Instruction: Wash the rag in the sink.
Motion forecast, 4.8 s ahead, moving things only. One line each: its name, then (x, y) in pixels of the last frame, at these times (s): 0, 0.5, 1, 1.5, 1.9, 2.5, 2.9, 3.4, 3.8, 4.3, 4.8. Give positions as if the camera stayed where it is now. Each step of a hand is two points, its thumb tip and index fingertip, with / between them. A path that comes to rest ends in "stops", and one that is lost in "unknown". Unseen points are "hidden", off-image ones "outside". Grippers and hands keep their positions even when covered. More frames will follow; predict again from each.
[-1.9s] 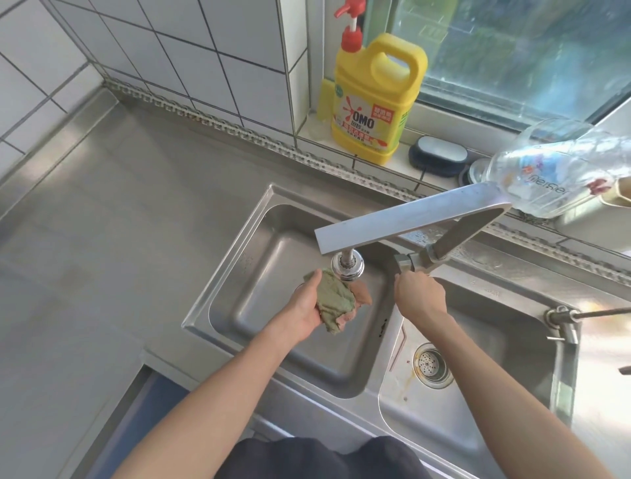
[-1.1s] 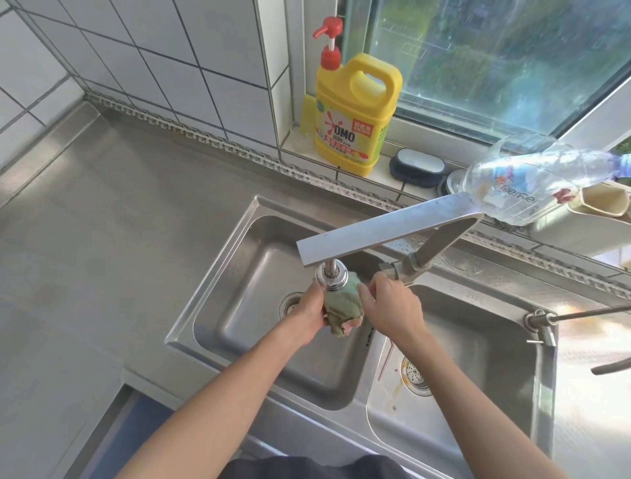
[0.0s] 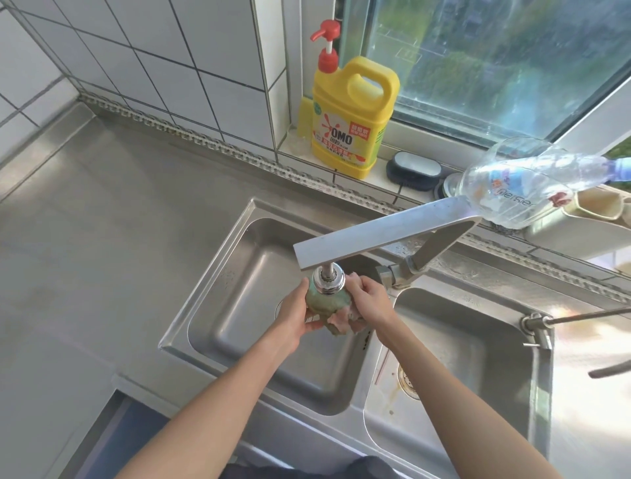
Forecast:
green and pink rag: (330, 305) (329, 312) (329, 318) (333, 320) (329, 317) (341, 318) (343, 319) (322, 315) (323, 310) (309, 295) (304, 301)
left hand: (307, 277)/(324, 288) (312, 280)/(317, 289) (324, 277)/(330, 286) (333, 279)/(335, 291) (324, 283)/(328, 281) (327, 284)/(334, 289) (332, 284)/(340, 297) (308, 293)/(313, 308) (321, 310)/(320, 292) (307, 275)/(317, 278) (305, 285)/(307, 291)
right hand: (345, 273)/(348, 295) (340, 271)/(342, 287) (318, 279)/(324, 281) (333, 282)/(333, 288) (326, 284)/(328, 289) (324, 281)/(332, 283) (325, 272)/(333, 284) (324, 277)/(324, 284) (315, 275)/(309, 280) (328, 282)/(314, 296) (329, 270)/(322, 286)

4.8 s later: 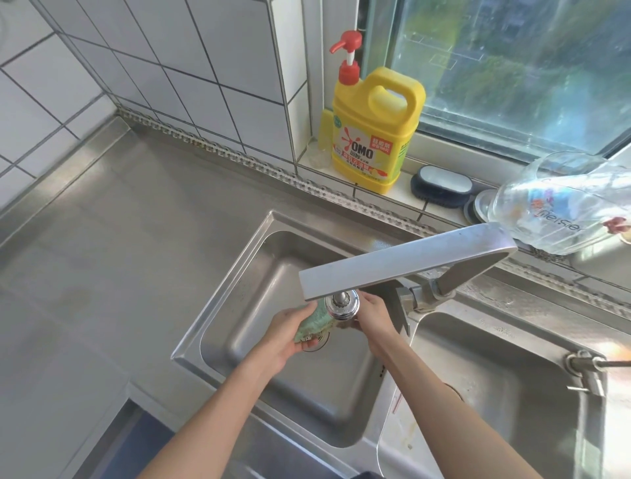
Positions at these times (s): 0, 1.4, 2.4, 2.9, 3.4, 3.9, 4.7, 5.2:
green and pink rag: (317, 321) hidden (354, 334) (358, 324) (336, 338) (338, 340) (341, 331) (349, 336)
left hand: (319, 305)/(320, 311) (333, 300)/(340, 312) (359, 293)/(360, 308) (354, 298)/(349, 299) (326, 311)/(334, 308) (327, 334)/(336, 326) (326, 331)/(324, 322) (345, 338)/(351, 326)
right hand: (345, 289)/(337, 306) (335, 313)/(336, 325) (362, 297)/(354, 306) (364, 292)/(352, 302) (373, 306)/(360, 322) (354, 326)/(347, 320) (369, 327)/(359, 310) (379, 315)/(355, 320)

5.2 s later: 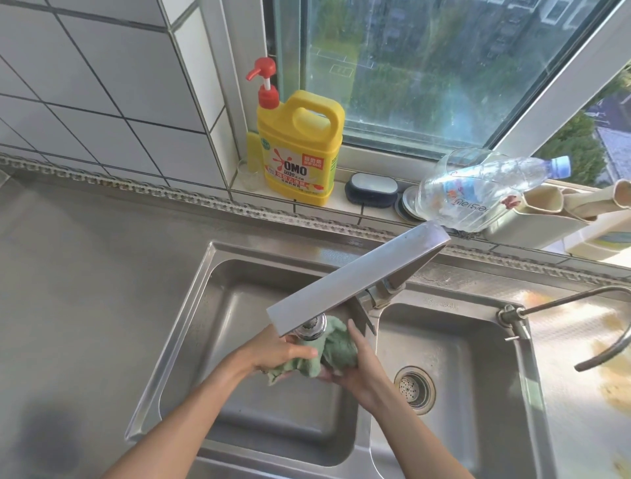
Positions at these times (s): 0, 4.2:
left hand: (318, 355)/(320, 341) (333, 340)/(327, 338)
right hand: (344, 323)/(322, 332) (342, 325)/(309, 348)

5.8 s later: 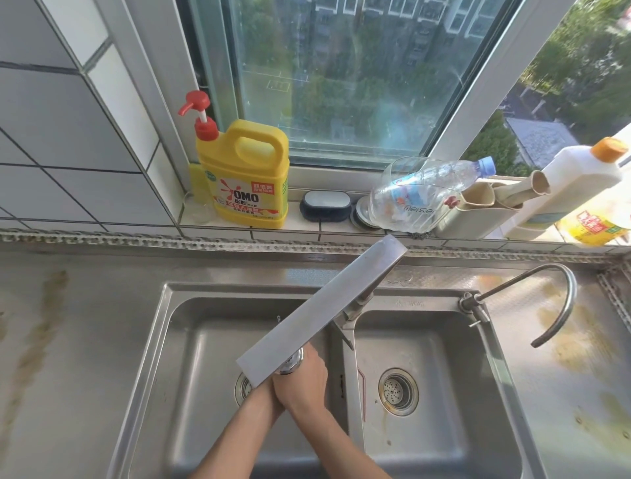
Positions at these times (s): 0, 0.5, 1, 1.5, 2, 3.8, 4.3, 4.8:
green and pink rag: hidden hidden (302, 372) (289, 385) (301, 386) hidden hidden (296, 399)

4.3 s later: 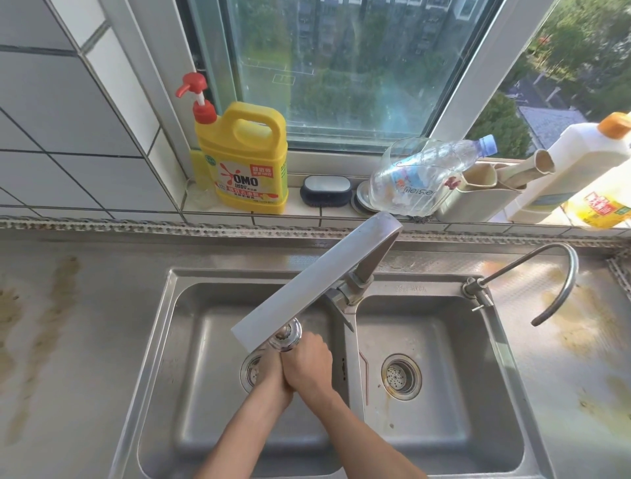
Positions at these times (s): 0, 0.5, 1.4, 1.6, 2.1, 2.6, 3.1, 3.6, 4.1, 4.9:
green and pink rag: hidden (297, 378) (275, 381) (281, 386) (289, 378) (289, 402) (281, 389) (289, 396) (300, 403) (282, 396)
left hand: (287, 344)/(291, 346) (295, 337)/(297, 349) (257, 345)/(278, 356) (261, 363)/(283, 366) (293, 383)/(277, 377) (276, 387)/(294, 373) (295, 365)/(303, 357) (295, 383)/(300, 381) (292, 368)/(309, 373) (283, 368)/(297, 362)
right hand: (285, 340)/(293, 352) (294, 354)/(291, 356) (353, 317)/(365, 318) (345, 320)/(360, 327) (293, 357)/(278, 369) (264, 416)/(263, 418) (270, 419)/(277, 401) (298, 399)/(297, 380) (281, 408)/(286, 425) (275, 421)/(276, 417)

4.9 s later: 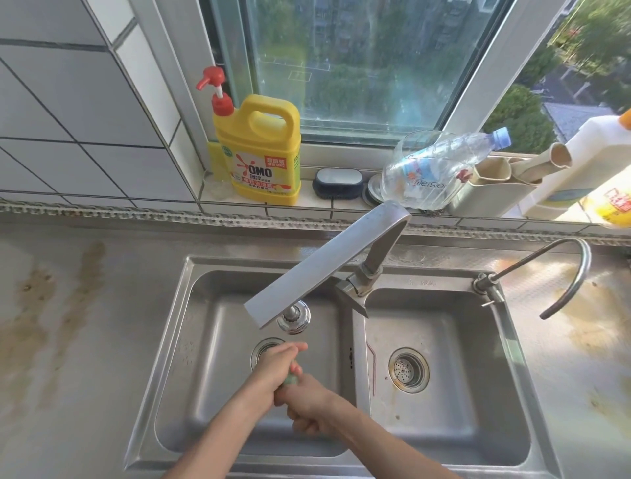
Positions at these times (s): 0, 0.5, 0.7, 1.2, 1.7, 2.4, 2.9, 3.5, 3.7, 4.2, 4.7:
green and pink rag: (290, 379) (295, 380) (297, 380) (303, 381) (326, 394) (315, 384) (310, 408) (324, 404) (310, 410) (335, 375) (342, 366)
left hand: (292, 353)/(306, 348) (298, 360)/(301, 362) (296, 364)/(297, 369) (308, 347)/(315, 353) (305, 418)/(312, 369) (292, 379)/(305, 351) (285, 421)/(292, 393) (260, 407)/(242, 406) (258, 374)/(234, 355) outside/(348, 336) (305, 355)/(330, 281)
right hand: (283, 401)/(284, 398) (294, 389)/(291, 386) (298, 394)/(293, 395) (284, 402)/(296, 402) (344, 356)/(344, 396) (366, 396)/(346, 353) (362, 415)/(369, 388) (384, 379)/(394, 362) (385, 355)/(441, 345) (372, 314)/(344, 331) (395, 393)/(349, 333)

